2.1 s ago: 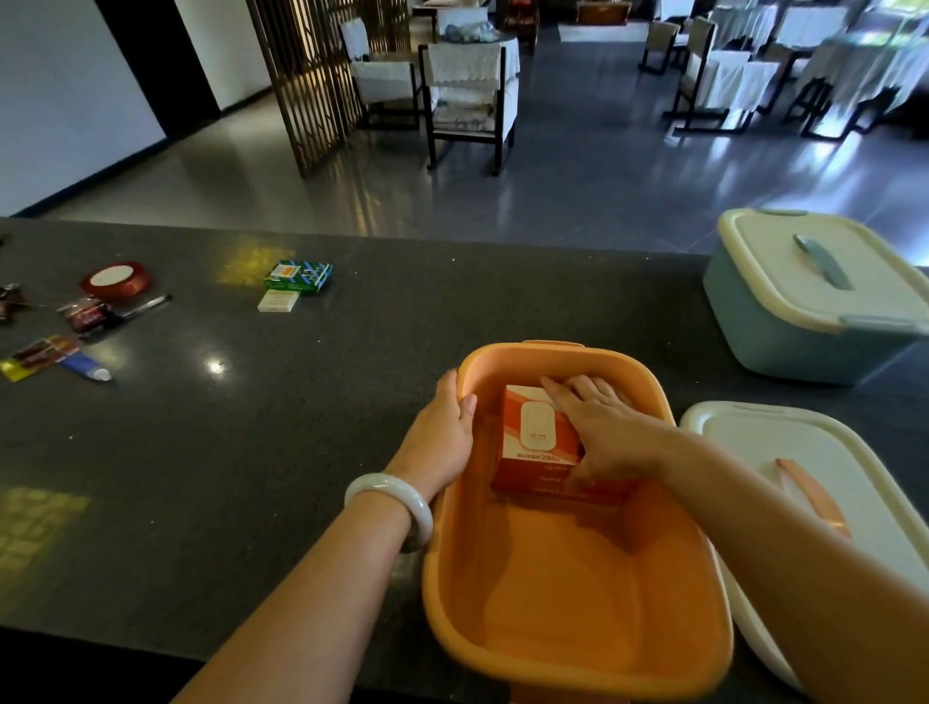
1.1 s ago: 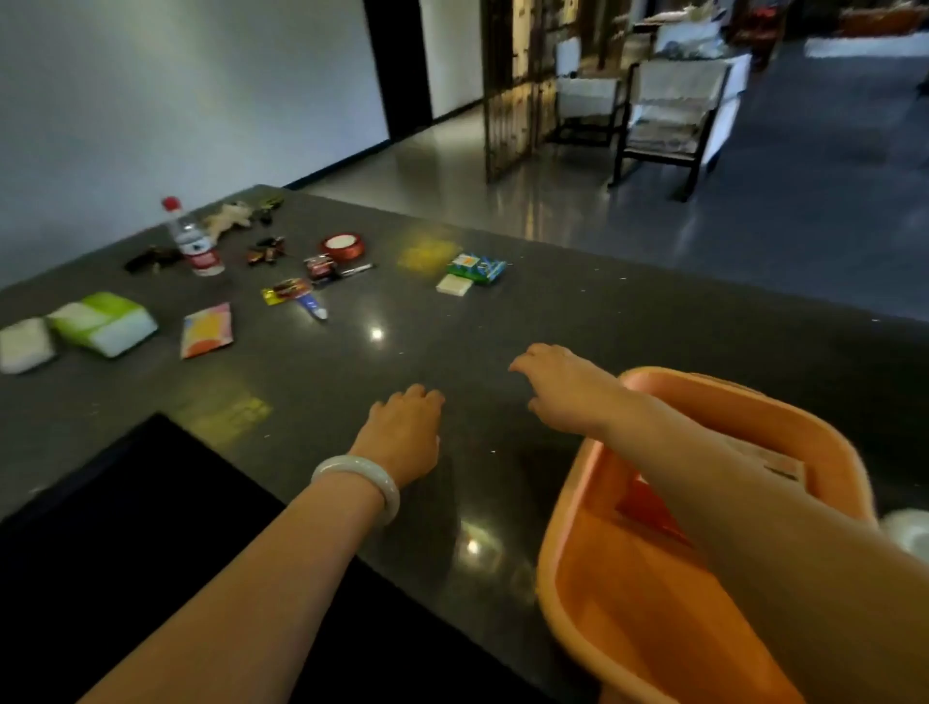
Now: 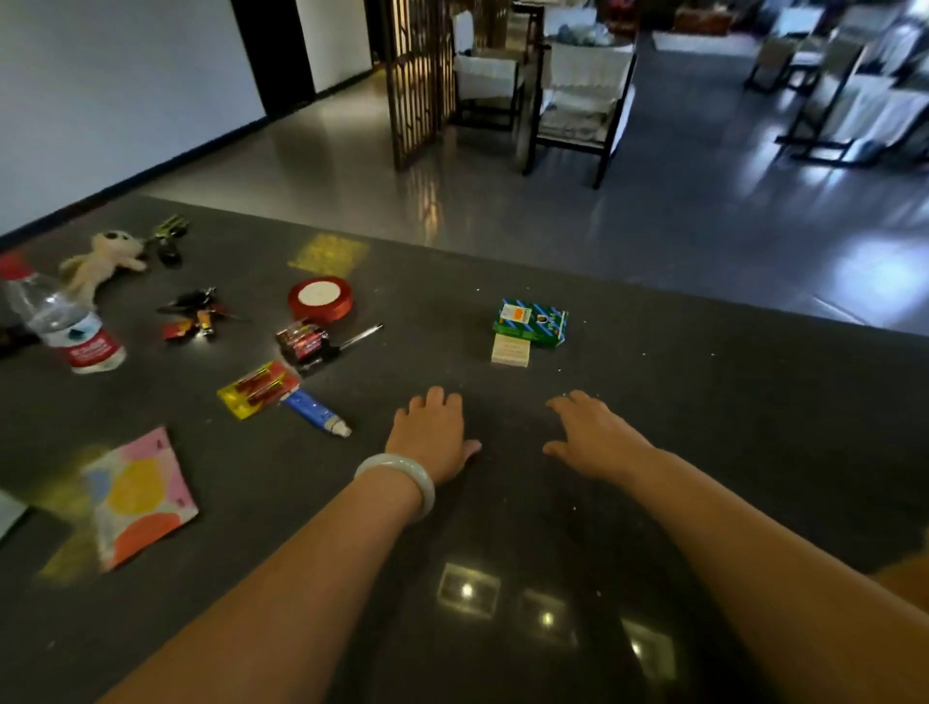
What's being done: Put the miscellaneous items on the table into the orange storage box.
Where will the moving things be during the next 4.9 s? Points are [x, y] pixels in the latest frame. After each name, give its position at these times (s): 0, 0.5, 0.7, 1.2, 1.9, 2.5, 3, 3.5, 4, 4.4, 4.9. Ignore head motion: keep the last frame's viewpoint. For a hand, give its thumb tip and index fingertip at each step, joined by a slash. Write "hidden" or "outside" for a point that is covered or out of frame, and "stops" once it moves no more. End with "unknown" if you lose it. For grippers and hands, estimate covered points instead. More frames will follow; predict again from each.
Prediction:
cream cigarette pack: [511, 347] [511, 347] [511, 339] [505, 335] [533, 369] [742, 447] outside outside outside outside outside
green and blue striped box: [530, 322] [530, 322] [525, 319] [551, 341] [596, 373] [854, 451] outside outside outside outside outside
left hand: [479, 439]/[457, 395] [538, 353]/[485, 328] [535, 348]/[484, 331] [513, 353]/[483, 337] [537, 397]/[508, 365] [756, 490]/[711, 429] outside outside outside outside outside
right hand: [541, 444]/[545, 395] [528, 357]/[544, 298] [524, 356]/[540, 299] [552, 369]/[573, 319] [594, 405]/[628, 359] [855, 514]/[888, 440] outside outside outside outside outside

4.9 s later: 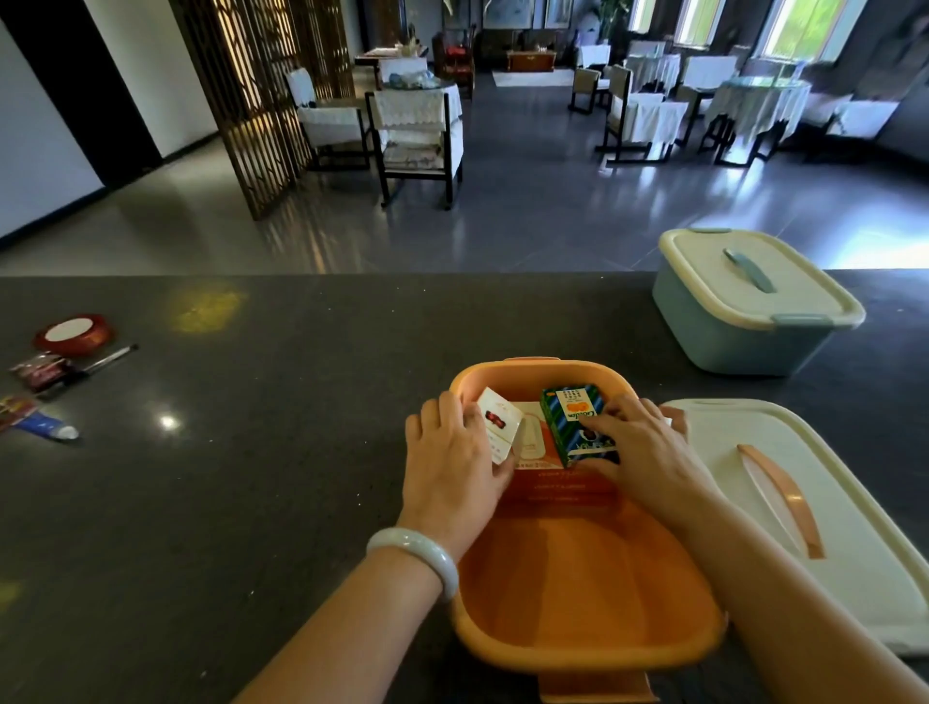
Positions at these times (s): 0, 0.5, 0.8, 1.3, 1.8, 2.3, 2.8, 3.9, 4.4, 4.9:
cream cigarette pack: [498, 424] [514, 426] stops
green and blue striped box: [579, 424] [580, 423] [580, 422] [577, 423] [577, 423] [577, 421] [577, 421] hidden [544, 442] [544, 442]
left hand: [520, 449]/[479, 398] [523, 462]/[508, 419] [515, 443]/[514, 424] [524, 446]/[522, 426] [520, 447]/[524, 420] [516, 447]/[523, 418] [516, 445]/[523, 420] [444, 432]/[428, 398] [171, 537]/[142, 498] outside
right hand: [573, 454]/[576, 408] [573, 454]/[577, 407] [573, 454]/[577, 406] [574, 453]/[577, 407] [573, 454]/[577, 405] [572, 453]/[578, 403] [570, 455]/[578, 401] [495, 410]/[500, 368] [278, 486]/[254, 442] [39, 512]/[29, 476]

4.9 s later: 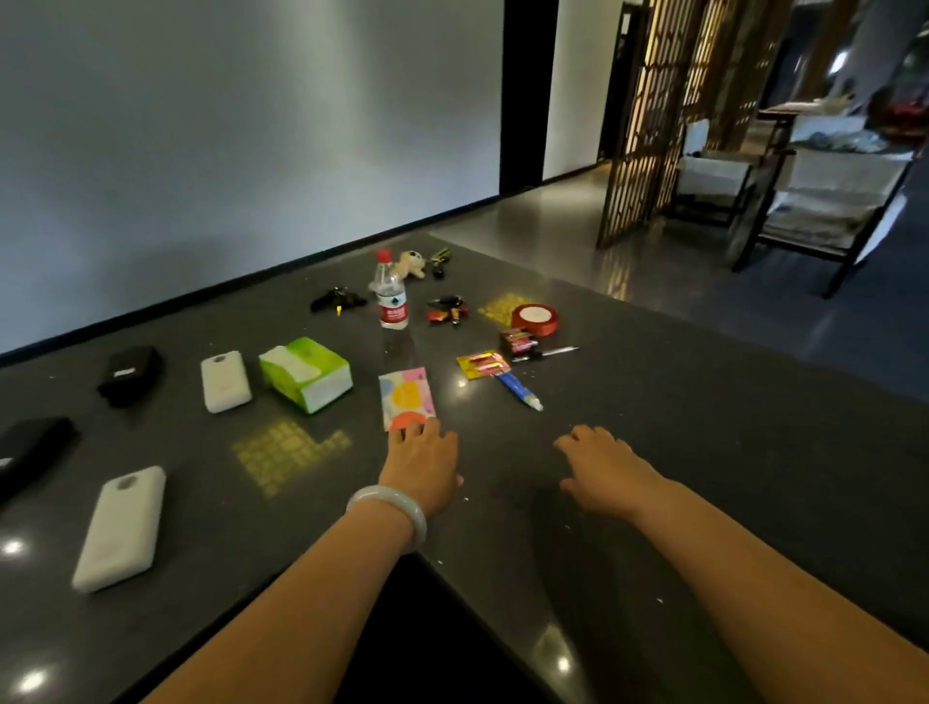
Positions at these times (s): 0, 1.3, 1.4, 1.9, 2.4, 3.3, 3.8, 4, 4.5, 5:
green tissue pack: [306, 373] [304, 361] [306, 365] [331, 363] [354, 369] [627, 397] outside hidden hidden hidden
flat pastel patterned packet: [406, 398] [395, 395] [394, 395] [402, 393] [422, 399] [726, 451] outside outside outside outside
left hand: [462, 474]/[451, 434] [314, 367]/[267, 358] [323, 365]/[267, 361] [337, 372]/[306, 344] [372, 400]/[341, 352] [614, 453]/[621, 360] outside outside outside outside
right hand: [559, 482]/[551, 444] [389, 407]/[410, 385] [389, 406]/[407, 384] [405, 395]/[410, 382] [427, 399]/[433, 387] [735, 455]/[750, 438] outside outside outside outside

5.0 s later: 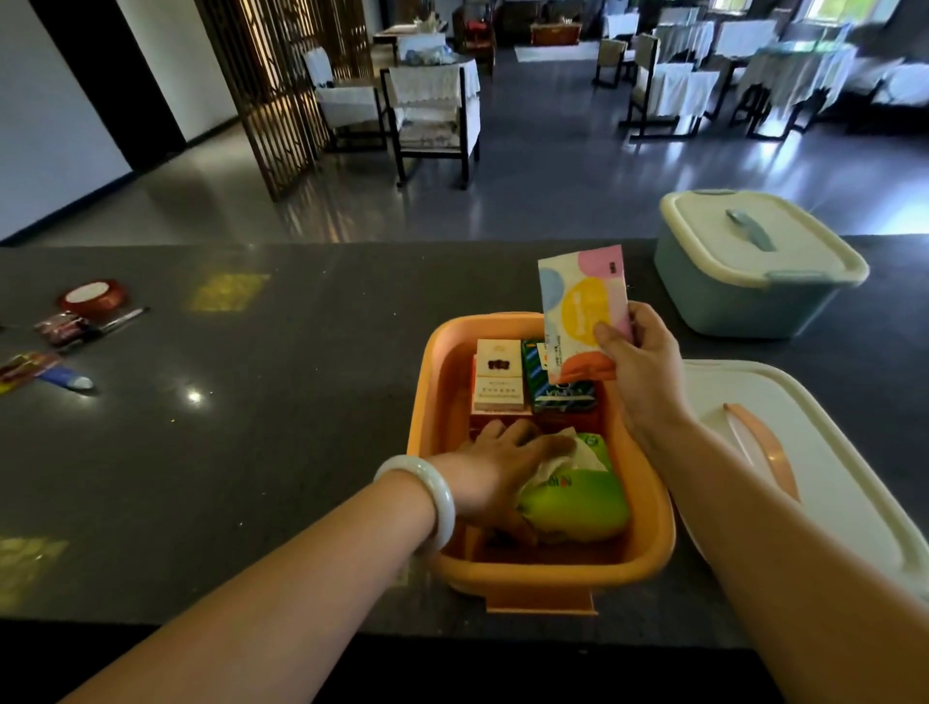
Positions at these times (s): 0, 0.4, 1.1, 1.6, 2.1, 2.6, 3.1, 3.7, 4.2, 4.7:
green tissue pack: [569, 491] [559, 485] [551, 508] stops
flat pastel patterned packet: [585, 312] [582, 315] [579, 318] [541, 372] [536, 425] [547, 457] [550, 468] [547, 469] [558, 469] [558, 469]
left hand: [536, 532]/[577, 431] [524, 527]/[565, 426] [537, 496]/[549, 398] [491, 325]/[474, 318] [493, 398]/[491, 373] [498, 433]/[499, 387] [498, 432]/[512, 398] [506, 424]/[485, 375] [508, 368]/[458, 342] [527, 391]/[465, 358]
right hand: [600, 318]/[600, 310] [597, 320]/[598, 309] [592, 323]/[595, 312] [567, 371]/[551, 343] [546, 412]/[537, 381] [544, 437]/[534, 418] [546, 445]/[532, 418] [549, 440]/[530, 416] [551, 375]/[546, 340] [550, 377]/[546, 338]

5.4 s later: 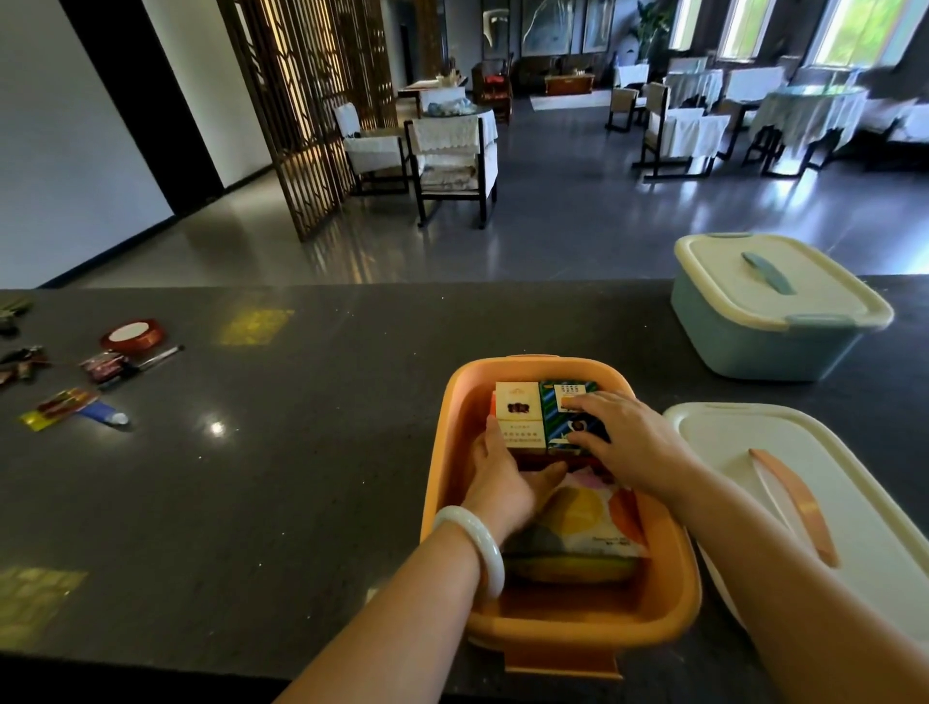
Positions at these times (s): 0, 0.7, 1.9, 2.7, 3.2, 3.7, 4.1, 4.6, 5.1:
yellow and red battery card: [58, 408] [58, 408] [58, 408] [58, 408] [62, 402] [47, 399] [74, 382] [252, 365] [498, 432]
dark red battery pack: [106, 369] [106, 369] [106, 369] [106, 369] [103, 364] [95, 355] [130, 344] [320, 332] [580, 365]
left hand: [562, 462]/[490, 407] [555, 456]/[488, 398] [97, 505]/[74, 477] [24, 423]/[13, 410] [64, 407]/[52, 391] [48, 406]/[31, 388] [75, 394]/[68, 367] [260, 385]/[256, 343] [510, 451]/[505, 390]
right hand: [569, 431]/[562, 392] [566, 435]/[560, 397] [168, 472]/[140, 437] [65, 425]/[82, 391] [71, 380]/[112, 342] [70, 366]/[92, 332] [97, 360]/[119, 321] [288, 355]/[308, 302] [553, 387]/[580, 333]

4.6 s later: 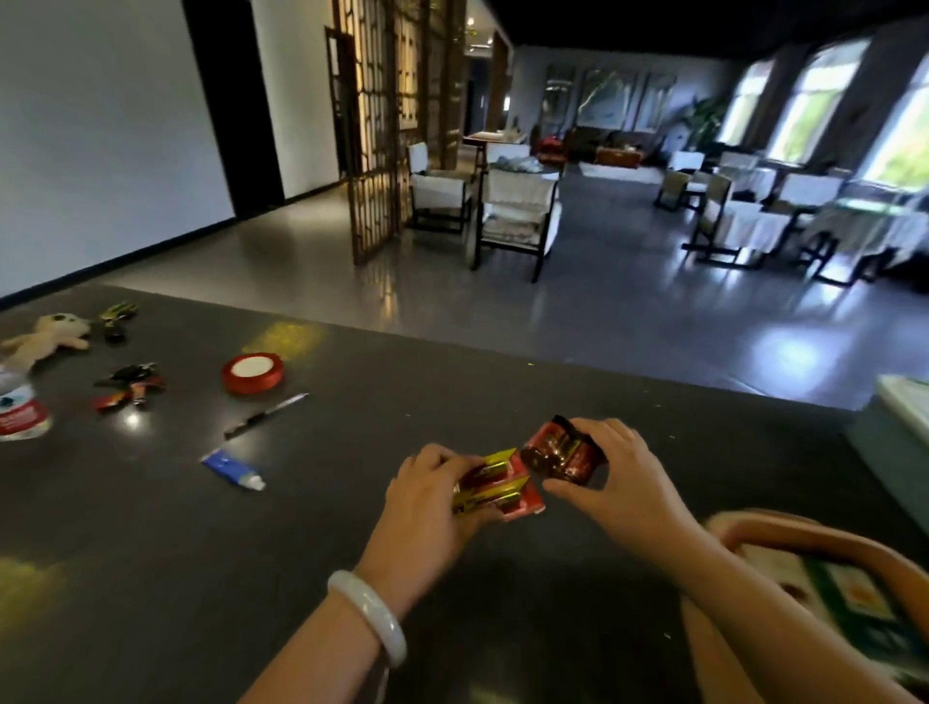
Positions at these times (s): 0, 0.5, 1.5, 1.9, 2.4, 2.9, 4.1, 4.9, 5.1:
yellow and red battery card: [496, 486] [902, 688] outside outside outside outside outside stops
dark red battery pack: [562, 451] [911, 567] [917, 623] [912, 626] [908, 620] [910, 621] outside outside outside
left hand: [503, 514]/[492, 454] outside/[885, 615] outside outside outside outside outside/[917, 675] outside/[909, 684] outside/[905, 680]
right hand: [542, 482]/[560, 416] [901, 601]/[924, 530] [913, 658]/outside [909, 661]/outside [903, 654]/outside [904, 654]/outside outside/[927, 620] outside outside

